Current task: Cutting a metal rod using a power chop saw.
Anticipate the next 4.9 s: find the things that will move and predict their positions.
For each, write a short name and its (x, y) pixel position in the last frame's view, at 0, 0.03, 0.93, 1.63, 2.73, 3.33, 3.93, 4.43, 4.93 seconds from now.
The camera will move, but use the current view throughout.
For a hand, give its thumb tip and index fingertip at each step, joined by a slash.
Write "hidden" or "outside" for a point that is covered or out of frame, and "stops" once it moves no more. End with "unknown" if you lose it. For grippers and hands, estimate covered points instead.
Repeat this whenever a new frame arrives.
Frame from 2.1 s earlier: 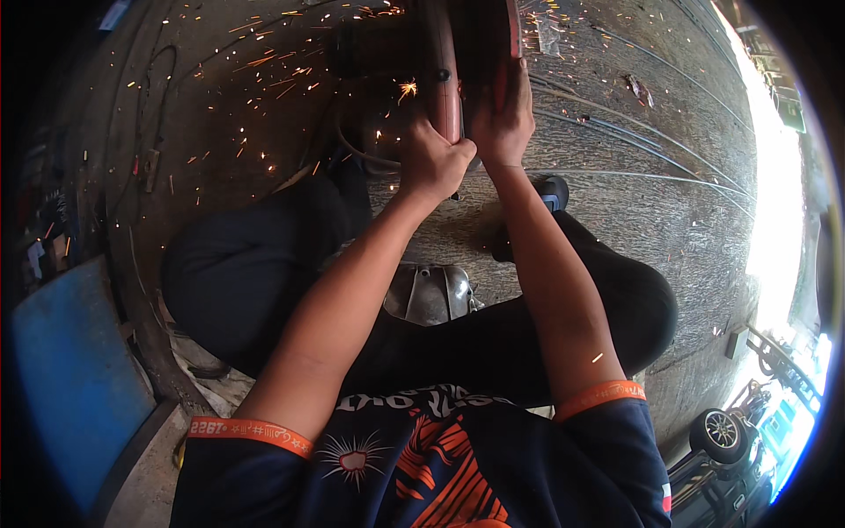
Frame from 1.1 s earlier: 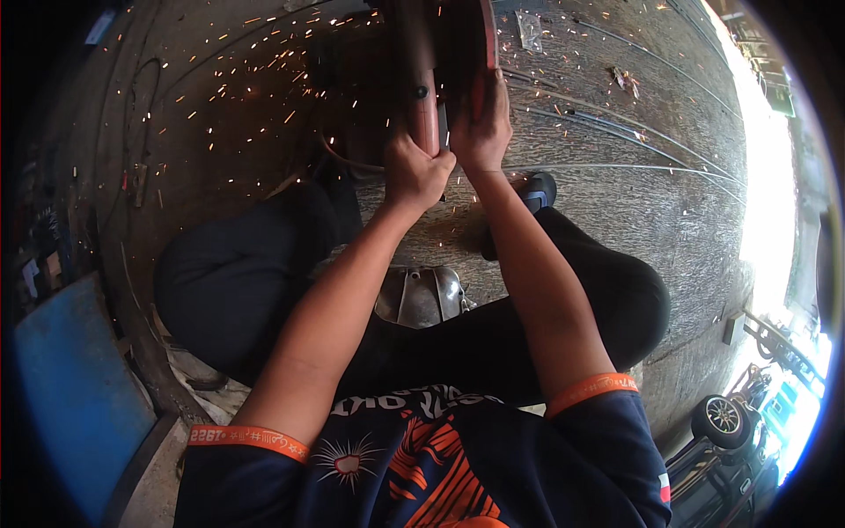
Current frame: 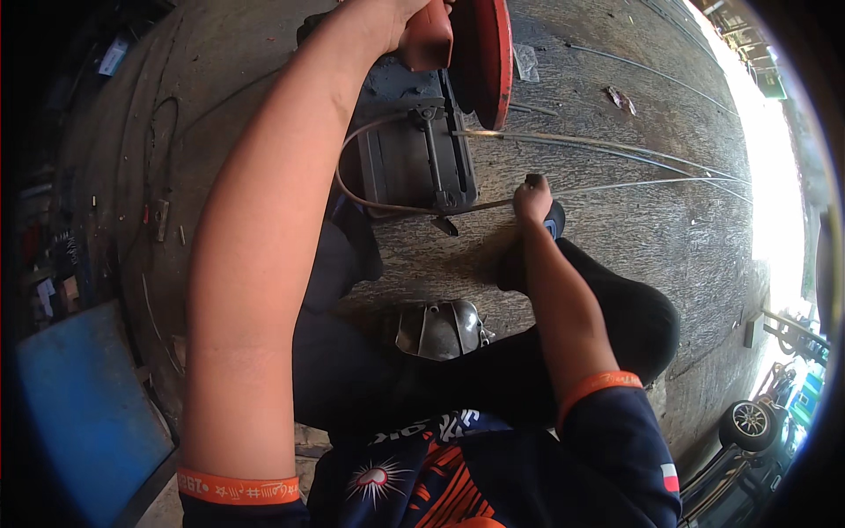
red chop saw: (446, 42) (447, 43) (416, 63) (432, 57) (432, 57) (432, 57) (432, 57) (465, 30) (445, 32)
long straight metal rod: (601, 144) (601, 144) (587, 123) (606, 151) (612, 165) (611, 153) stops
left hand: outside/(451, 0) outside/(451, 1) outside (523, 235)/(524, 223) (547, 162)/(542, 164) (574, 193)/(576, 188) (317, 143)/(309, 136) outside outside
right hand: (528, 185)/(528, 177) (530, 175)/(529, 167) (533, 134)/(527, 131) (542, 158)/(538, 156) (596, 156)/(585, 159) (568, 163)/(567, 166) (557, 207)/(553, 193) (468, 252)/(463, 268) (460, 224)/(450, 224)

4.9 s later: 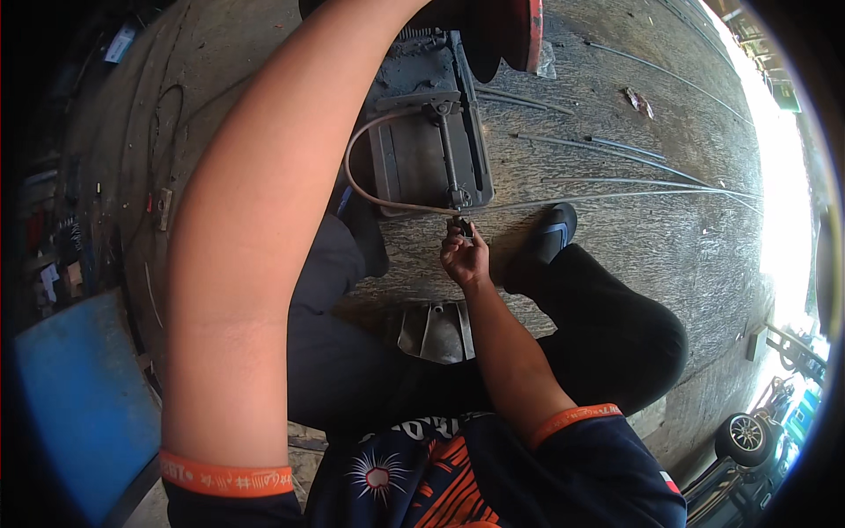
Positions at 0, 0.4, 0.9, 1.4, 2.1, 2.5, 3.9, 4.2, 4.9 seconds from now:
red chop saw: (469, 24) (448, 35) stops
left hand: outside (336, 161)/(320, 171) (347, 158)/(358, 174) (364, 194)/(369, 204) (475, 232)/(457, 237) (462, 226)/(455, 230) (427, 222)/(455, 225) (434, 224)/(464, 231) (485, 239)/(465, 240)

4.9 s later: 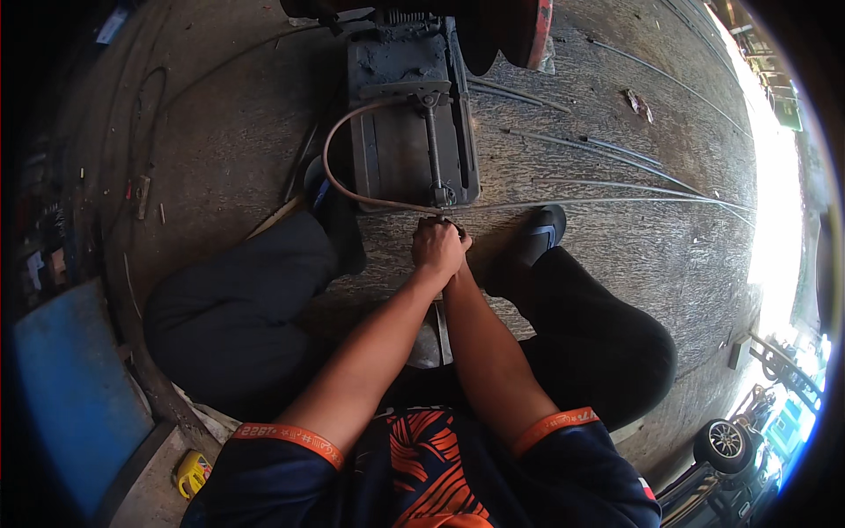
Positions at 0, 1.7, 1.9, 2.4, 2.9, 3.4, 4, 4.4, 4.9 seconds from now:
left hand: (467, 239)/(446, 238) (469, 233)/(443, 228) (466, 238)/(448, 236) (433, 226)/(427, 225) (412, 220)/(428, 225) (429, 225)/(438, 236) (451, 234)/(433, 238) (418, 218)/(410, 221) (451, 222)/(437, 235)
right hand: (451, 220)/(437, 226) (458, 222)/(446, 220) (455, 219)/(440, 219) (450, 222)/(440, 221) (448, 225)/(451, 224) (457, 237)/(453, 233) (450, 221)/(440, 220) (451, 229)/(451, 226) (467, 230)/(454, 229)

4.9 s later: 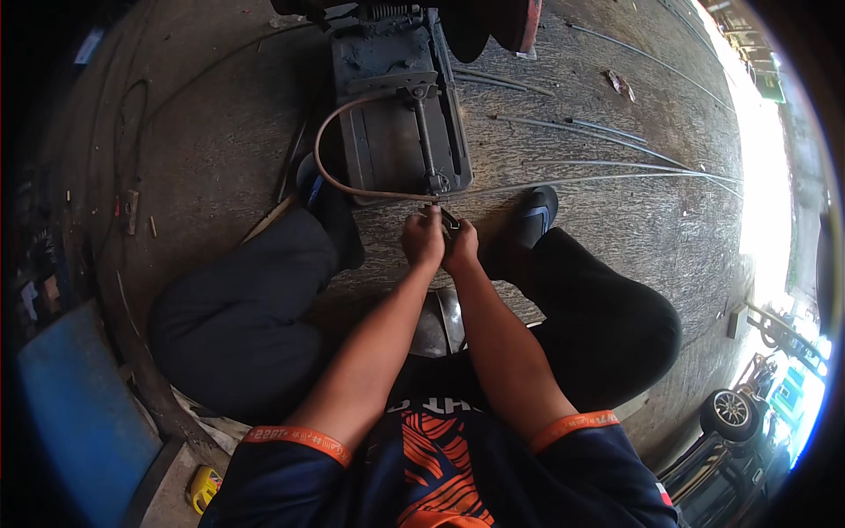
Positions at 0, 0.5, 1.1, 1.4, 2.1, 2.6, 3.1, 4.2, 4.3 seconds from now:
U-shaped bent metal rod: (317, 152) (317, 152) (311, 149) (311, 144) (329, 121) (323, 146) (319, 143) (331, 105) (330, 100)
long straight metal rod: (594, 178) (594, 178) (594, 178) (601, 176) (593, 178) (605, 177) (612, 175) (636, 178) (636, 178)
left hand: (445, 208)/(432, 222) (442, 225)/(425, 225) (314, 156)/(337, 169) (309, 157)/(334, 171) (314, 148)/(338, 165) (314, 157)/(339, 170) (309, 155)/(335, 165) (297, 120)/(318, 131) (303, 115)/(317, 130)
right hand: (461, 215)/(448, 216) (445, 206)/(434, 206) (462, 215)/(448, 208) (502, 188)/(493, 185) (501, 186)/(495, 188) (511, 187)/(514, 186) (521, 174)/(523, 168) (386, 179)/(377, 182) (384, 179)/(377, 183)

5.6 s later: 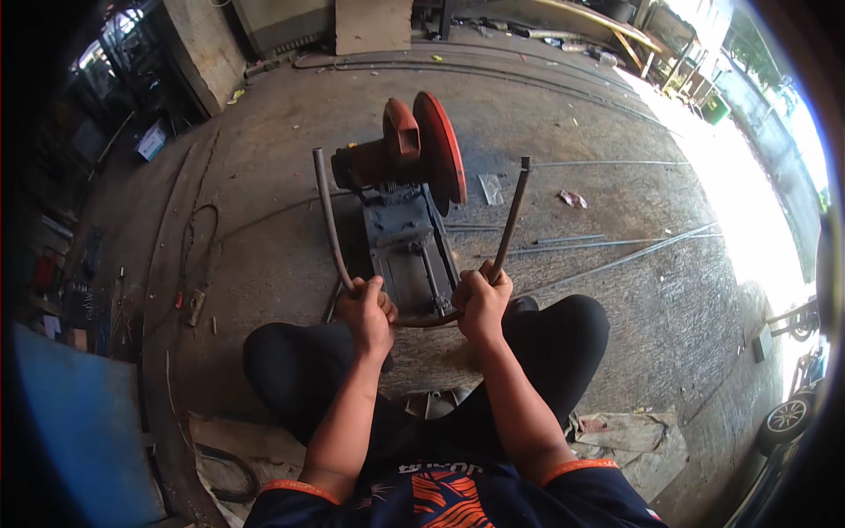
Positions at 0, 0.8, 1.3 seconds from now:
U-shaped bent metal rod: (420, 322) (240, 406) (248, 491)
left hand: (379, 278)/(364, 297) (194, 438)/(216, 437) (240, 516)/(252, 517)
right hand: (465, 270)/(486, 285) (221, 353)/(211, 341) (222, 473)/(208, 460)

